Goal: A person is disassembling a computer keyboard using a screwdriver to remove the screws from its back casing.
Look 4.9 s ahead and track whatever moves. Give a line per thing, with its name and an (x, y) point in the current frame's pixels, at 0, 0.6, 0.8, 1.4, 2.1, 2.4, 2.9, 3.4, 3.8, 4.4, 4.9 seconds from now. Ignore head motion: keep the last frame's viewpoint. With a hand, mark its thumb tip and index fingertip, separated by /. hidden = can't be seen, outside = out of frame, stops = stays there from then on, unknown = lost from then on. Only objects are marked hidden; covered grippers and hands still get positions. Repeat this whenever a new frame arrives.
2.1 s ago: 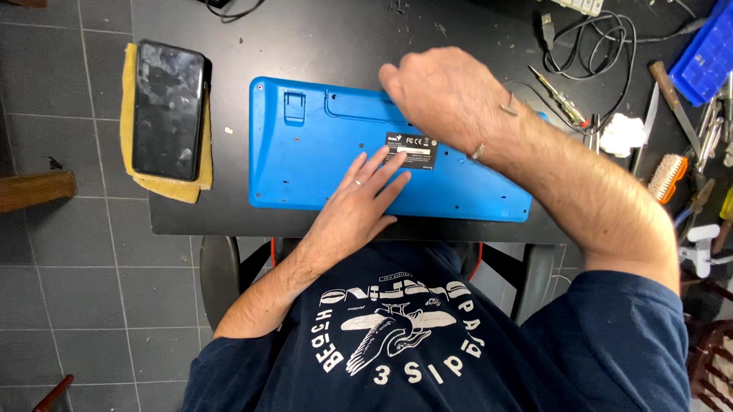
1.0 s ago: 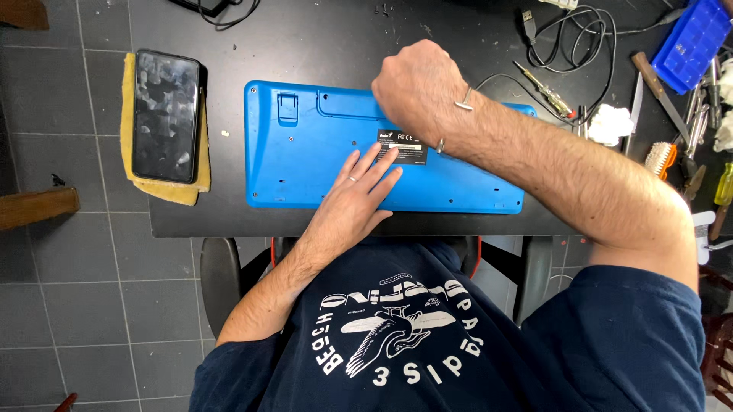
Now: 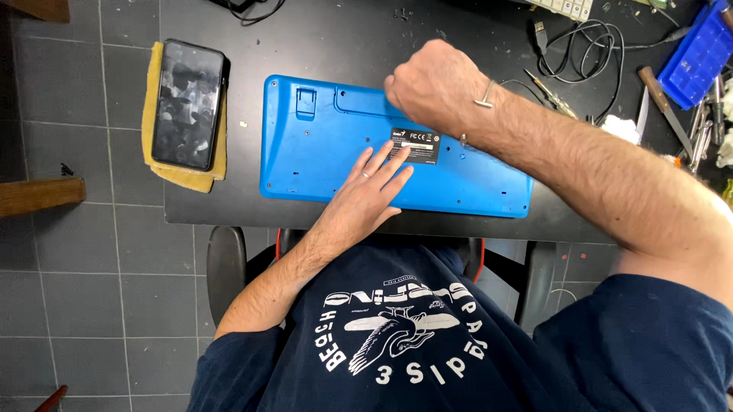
right hand: (420, 85)/(419, 98) (421, 84)/(417, 91) (410, 107)/(429, 93) (428, 98)/(419, 104) (432, 91)/(423, 102) (401, 96)/(430, 88) (427, 87)/(424, 101) (426, 88)/(416, 97) (426, 92)/(424, 107) (423, 92)/(420, 97) (430, 86)/(418, 87)

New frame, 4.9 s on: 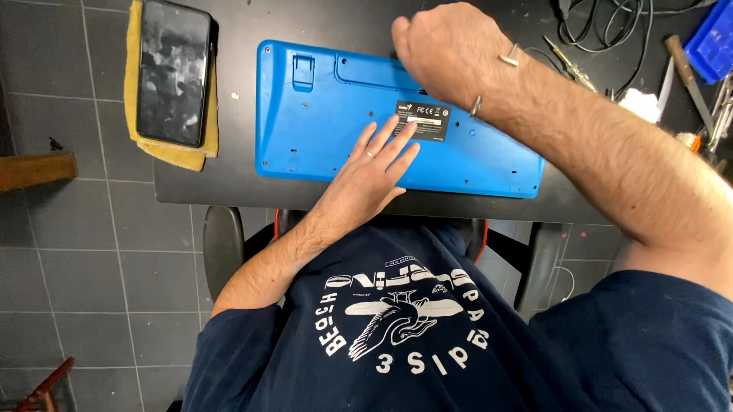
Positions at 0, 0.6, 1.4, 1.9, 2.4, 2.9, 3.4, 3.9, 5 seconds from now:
stubby red and black screwdriver: hidden hidden (477, 129) (472, 153) (470, 163) (466, 168) (452, 183) (425, 198) (417, 203)
left hand: (400, 189)/(415, 147) (398, 183)/(411, 142) (408, 202)/(420, 149) outside outside outside (405, 112)/(412, 109) (386, 190)/(394, 184) (380, 198)/(388, 193)
right hand: (444, 51)/(430, 51) (438, 59)/(431, 58) (465, 139)/(467, 110) (458, 158)/(458, 142) (458, 170)/(453, 161) (454, 174)/(452, 165) (438, 191)/(453, 174) (414, 205)/(423, 186) (407, 210)/(415, 192)

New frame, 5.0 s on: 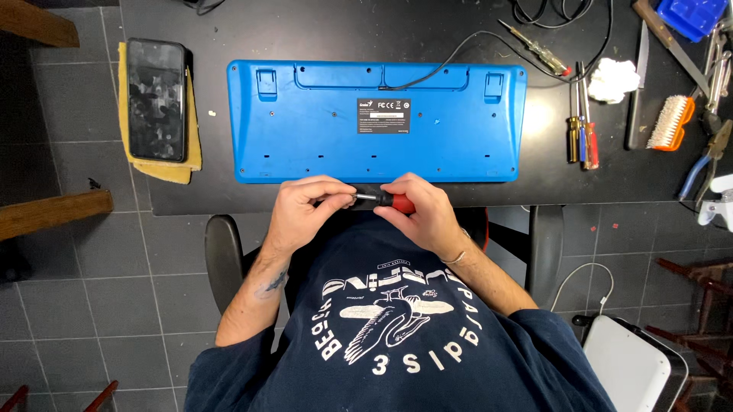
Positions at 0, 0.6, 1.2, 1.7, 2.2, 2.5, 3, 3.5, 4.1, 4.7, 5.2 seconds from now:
stubby red and black screwdriver: (387, 199) (403, 187) (481, 132) (491, 108) (482, 94) (474, 87) (462, 73) hidden hidden hidden hidden
tiny metal screw: (355, 196) (374, 178) (447, 111) (460, 91) (452, 78) (446, 71) hidden hidden hidden hidden hidden
left hand: (347, 196)/(353, 190) (371, 181)/(375, 170) (456, 185)/(442, 107) (467, 164)/(458, 84) (469, 167)/(471, 97) (469, 160)/(463, 89) (456, 162)/(452, 98) (353, 149)/(375, 136) (329, 160)/(342, 150) (352, 165)/(351, 156) (351, 165)/(351, 156)
right hand: (379, 207)/(384, 189) (393, 195)/(404, 175) (469, 137)/(485, 121) (478, 115)/(496, 94) (480, 102)/(489, 84) (476, 94)/(479, 77) (466, 84)/(476, 71) (467, 64)/(471, 75) (458, 53)/(472, 69) (480, 53)/(464, 56) (487, 54)/(471, 64)

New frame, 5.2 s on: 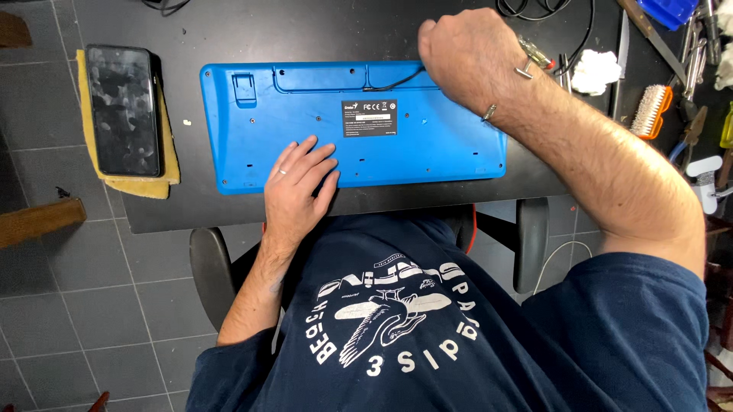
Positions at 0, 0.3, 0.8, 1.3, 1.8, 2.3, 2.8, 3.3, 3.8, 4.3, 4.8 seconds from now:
stubby red and black screwdriver: hidden hidden hidden hidden hidden hidden hidden (417, 104) (406, 154) (407, 157) (407, 161)
left hand: (337, 171)/(336, 162) (335, 170)/(335, 156) (336, 171)/(334, 161) (335, 170)/(334, 160) (353, 184)/(336, 155) (352, 184)/(336, 155) (353, 184)/(337, 155) (355, 186)/(337, 158) (336, 85)/(337, 65) outside outside
right hand: (472, 50)/(455, 60) (465, 49)/(447, 50) (454, 54)/(451, 55) (469, 45)/(452, 63) (460, 45)/(442, 49) (454, 54)/(450, 48) (453, 51)/(457, 62) (420, 111)/(441, 110) (398, 170)/(396, 148) (396, 169)/(400, 154) (396, 172)/(400, 158)

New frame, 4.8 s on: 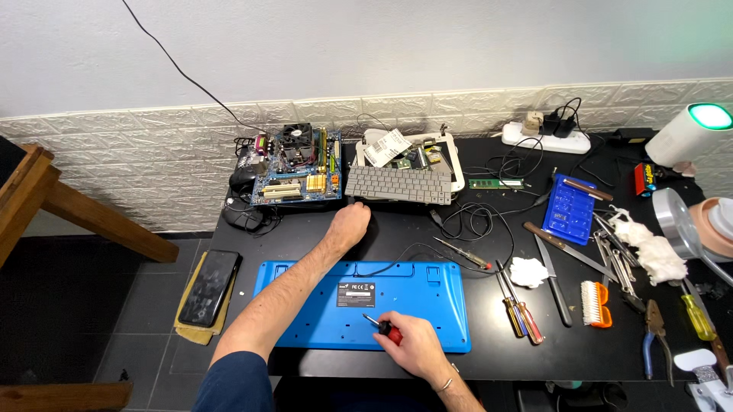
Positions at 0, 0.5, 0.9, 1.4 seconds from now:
left hand: (358, 218)/(362, 218) (355, 219)/(355, 219) (359, 217)/(358, 221) (340, 262)/(341, 257)

